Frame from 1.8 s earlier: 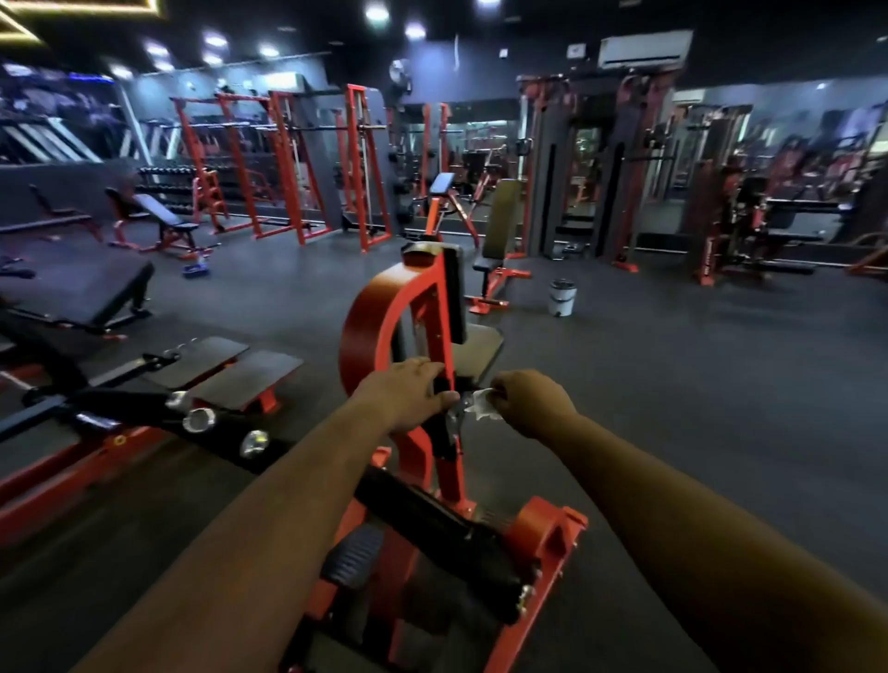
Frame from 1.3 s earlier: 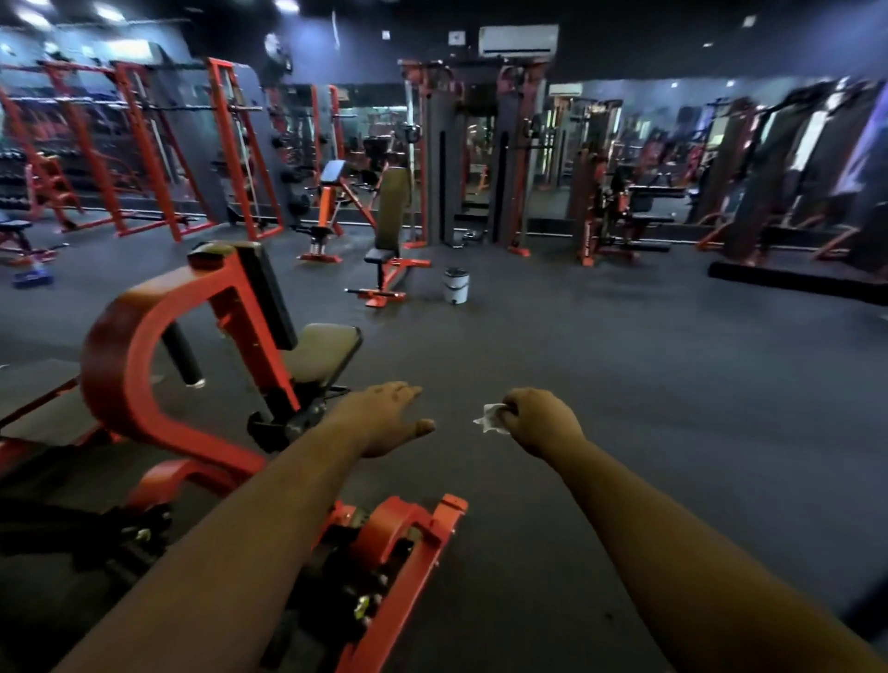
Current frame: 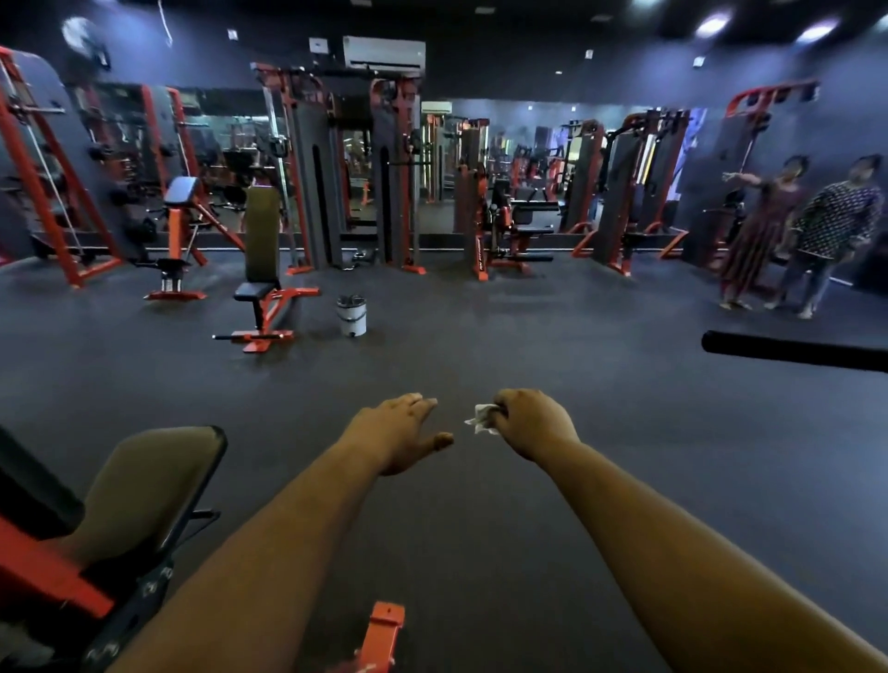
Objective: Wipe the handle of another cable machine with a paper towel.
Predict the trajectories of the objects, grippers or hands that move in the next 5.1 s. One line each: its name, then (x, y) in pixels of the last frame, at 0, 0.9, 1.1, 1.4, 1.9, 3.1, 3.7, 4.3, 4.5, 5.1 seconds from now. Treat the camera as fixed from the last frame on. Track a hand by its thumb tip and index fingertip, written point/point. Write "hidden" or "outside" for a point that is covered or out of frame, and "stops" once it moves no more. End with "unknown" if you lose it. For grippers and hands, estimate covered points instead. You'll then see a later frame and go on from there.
white paper towel: (483, 418) (468, 297) (456, 281) (452, 266) (455, 239) (433, 208) (421, 198) (424, 191) (423, 188) (416, 181)
left hand: (450, 432)/(433, 391) (447, 298)/(436, 283) (437, 281)/(429, 269) (436, 263)/(429, 253) (443, 237)/(435, 229) (424, 208)/(419, 204) (412, 197)/(409, 194) (416, 191)/(414, 188) (416, 188)/(414, 185) (407, 182)/(407, 179)
right hand: (494, 408)/(498, 417) (476, 292)/(478, 297) (464, 277)/(466, 281) (459, 261)/(460, 267) (460, 236)/(460, 239) (437, 207)/(436, 209) (424, 197)/(424, 199) (426, 190)/(427, 192) (425, 186)/(426, 188) (416, 179)/(417, 181)

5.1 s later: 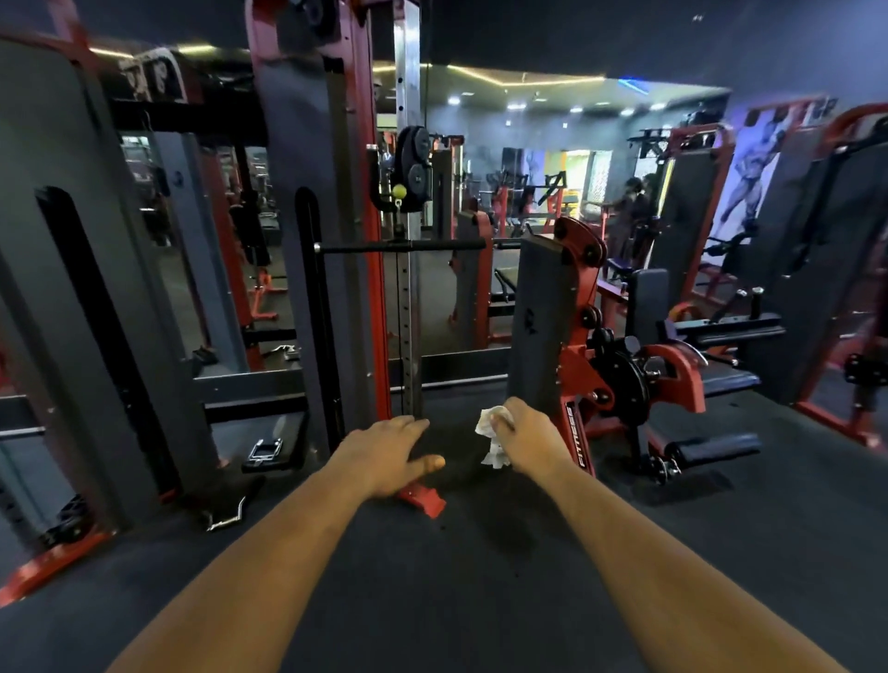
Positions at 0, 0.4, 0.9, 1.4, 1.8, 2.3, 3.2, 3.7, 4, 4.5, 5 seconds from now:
white paper towel: (493, 434) (454, 345) (431, 281) (427, 225) (416, 247) (416, 243) (449, 240) (438, 240) (450, 245) (450, 246) (430, 241)
left hand: (441, 459)/(427, 413) (420, 369)/(412, 342) (396, 295)/(392, 275) (392, 248)/(390, 235) (402, 251)/(392, 250) stops
right hand: (496, 417)/(497, 425) (456, 342)/(456, 340) (435, 281)/(433, 278) (433, 233)/(431, 221) (412, 242)/(420, 252) (418, 237)/(422, 248) (433, 240)/(437, 251) (422, 242)/(427, 248) (451, 242)/(451, 251) (450, 242)/(453, 252) (440, 239)/(445, 248)

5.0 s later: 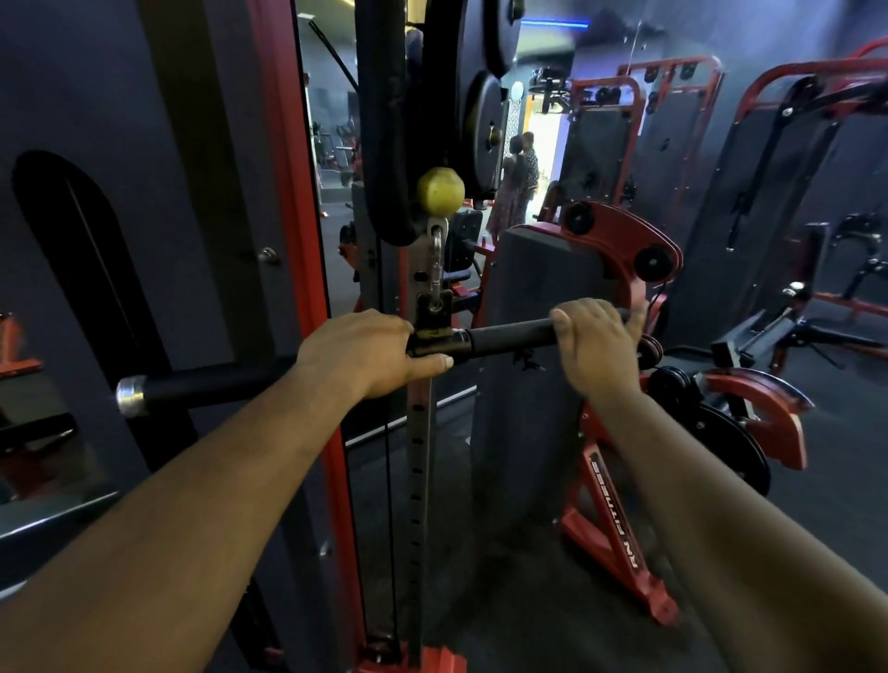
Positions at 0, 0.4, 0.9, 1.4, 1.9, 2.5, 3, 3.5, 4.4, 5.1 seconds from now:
white paper towel: (532, 313) (494, 311) (524, 310) (511, 310) (570, 318) (619, 323) (593, 336) (578, 344) (574, 352) (552, 352)
black straight bar cable handle: (436, 344) (435, 341) (439, 343) (442, 347) (457, 347) (453, 347) (456, 348) (459, 350) (466, 350) (468, 350)
left hand: (451, 363)/(405, 356) (448, 357)/(407, 356) (454, 358)/(408, 356) (459, 361)/(414, 358) (472, 364)/(427, 362) (472, 364)/(425, 361) (476, 366)/(429, 360) (479, 366)/(432, 360) (483, 371)/(433, 364) (483, 373)/(432, 363)
right hand: (564, 308)/(556, 322) (467, 346)/(466, 323) (487, 340)/(478, 324) (494, 338)/(488, 324) (558, 306)/(604, 305) (670, 300)/(613, 289) (660, 295)/(600, 292) (648, 301)/(580, 298) (648, 316)/(575, 311) (616, 317)/(546, 321)

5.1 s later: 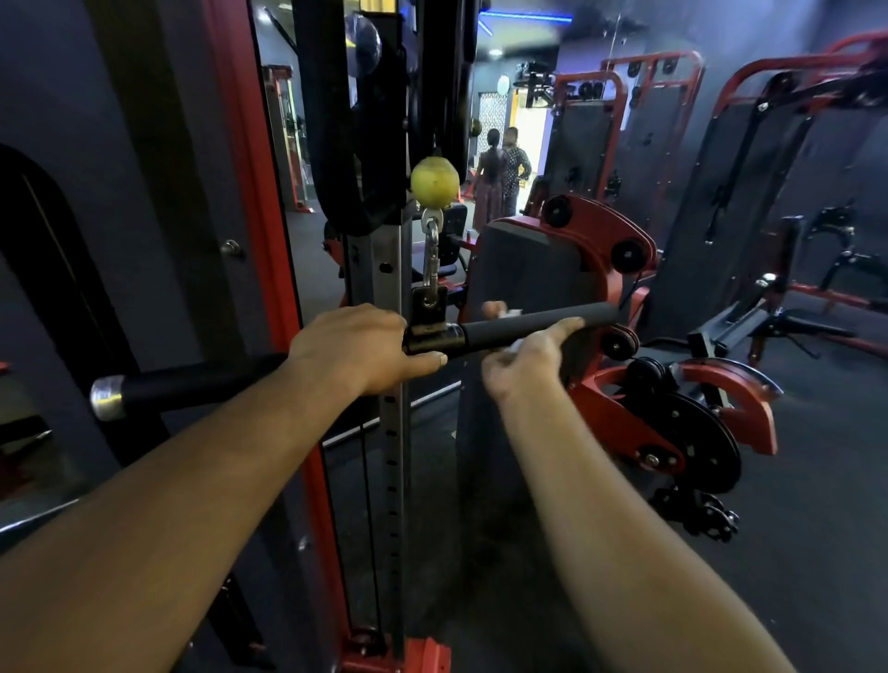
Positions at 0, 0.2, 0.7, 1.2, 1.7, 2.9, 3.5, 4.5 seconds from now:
white paper towel: (515, 341) (550, 333) (531, 322) (514, 315) hidden (545, 308) (505, 321) (218, 401)
black straight bar cable handle: (430, 340) (425, 339) (428, 340) (403, 335) (410, 337) (417, 342) (403, 339) (376, 348)
left hand: (443, 361)/(394, 353) (438, 361)/(389, 355) (439, 361)/(392, 356) (418, 353)/(367, 348) (421, 356)/(371, 353) (424, 358)/(367, 352) (359, 356)/(332, 296) (183, 446)/(168, 417)
right hand: (575, 305)/(510, 311) (617, 312)/(552, 305) (581, 295)/(531, 309) (512, 305)/(517, 307) (467, 293)/(466, 332) (551, 302)/(531, 320) (509, 314)/(507, 307) (218, 404)/(223, 388)

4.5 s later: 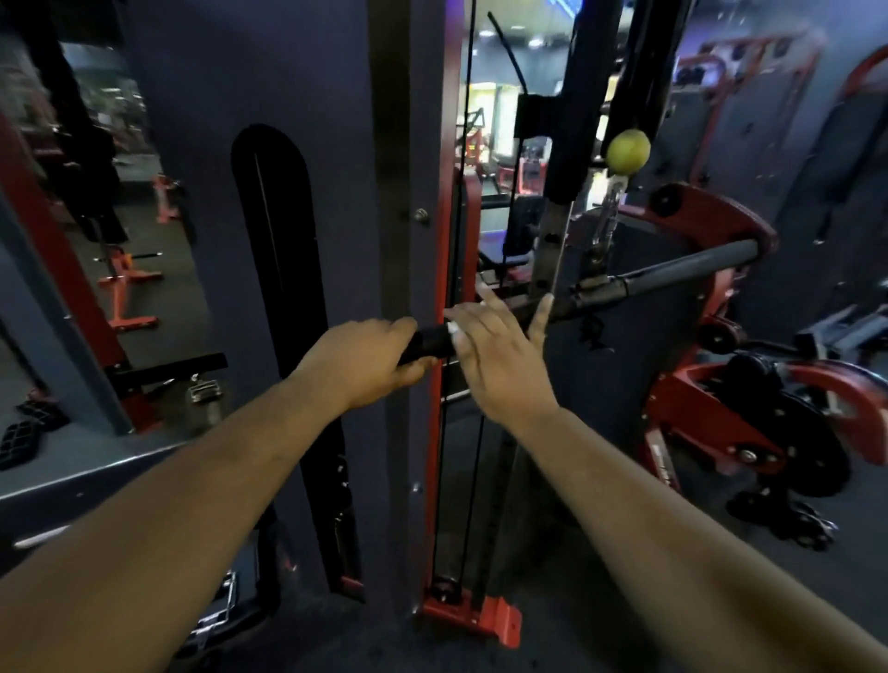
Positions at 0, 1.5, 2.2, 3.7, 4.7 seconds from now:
white paper towel: (455, 329) (529, 294) (559, 292) (519, 363) (483, 324)
black straight bar cable handle: (590, 294) (582, 288) (609, 292) (605, 293) (598, 294)
left hand: (430, 360)/(406, 340) (438, 335)/(418, 340) (447, 335)/(425, 345) (463, 356)/(426, 332) (436, 331)/(419, 342)
right hand: (464, 329)/(452, 321) (580, 291)/(525, 289) (600, 268)/(545, 283) (531, 343)/(511, 341) (459, 342)/(498, 333)

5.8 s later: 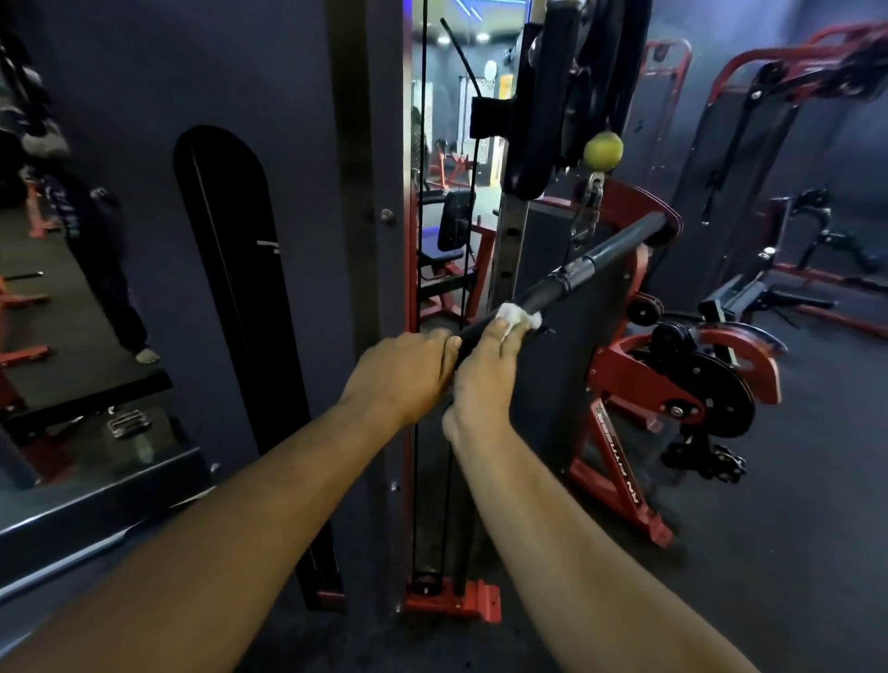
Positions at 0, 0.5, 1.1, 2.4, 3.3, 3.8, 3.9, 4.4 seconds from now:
white paper towel: (516, 318) (453, 319) (441, 405) (479, 337) (478, 361) (662, 278) (648, 250) (607, 270)
black straight bar cable handle: (573, 275) (576, 278) (593, 280) (596, 282) (604, 280) (610, 277) (607, 280) (586, 278)
left hand: (455, 335)/(443, 344) (442, 331)/(427, 334) (459, 318)/(456, 282) (464, 328)/(455, 343) (470, 330)/(461, 292) (506, 346)/(489, 303) (513, 341)/(493, 299) (500, 335)/(475, 307)
right hand: (501, 319)/(526, 321) (498, 315)/(435, 328) (477, 353)/(437, 363) (494, 345)/(483, 308) (504, 335)/(443, 333) (649, 273)/(645, 270) (632, 255)/(648, 246) (591, 279)/(608, 269)

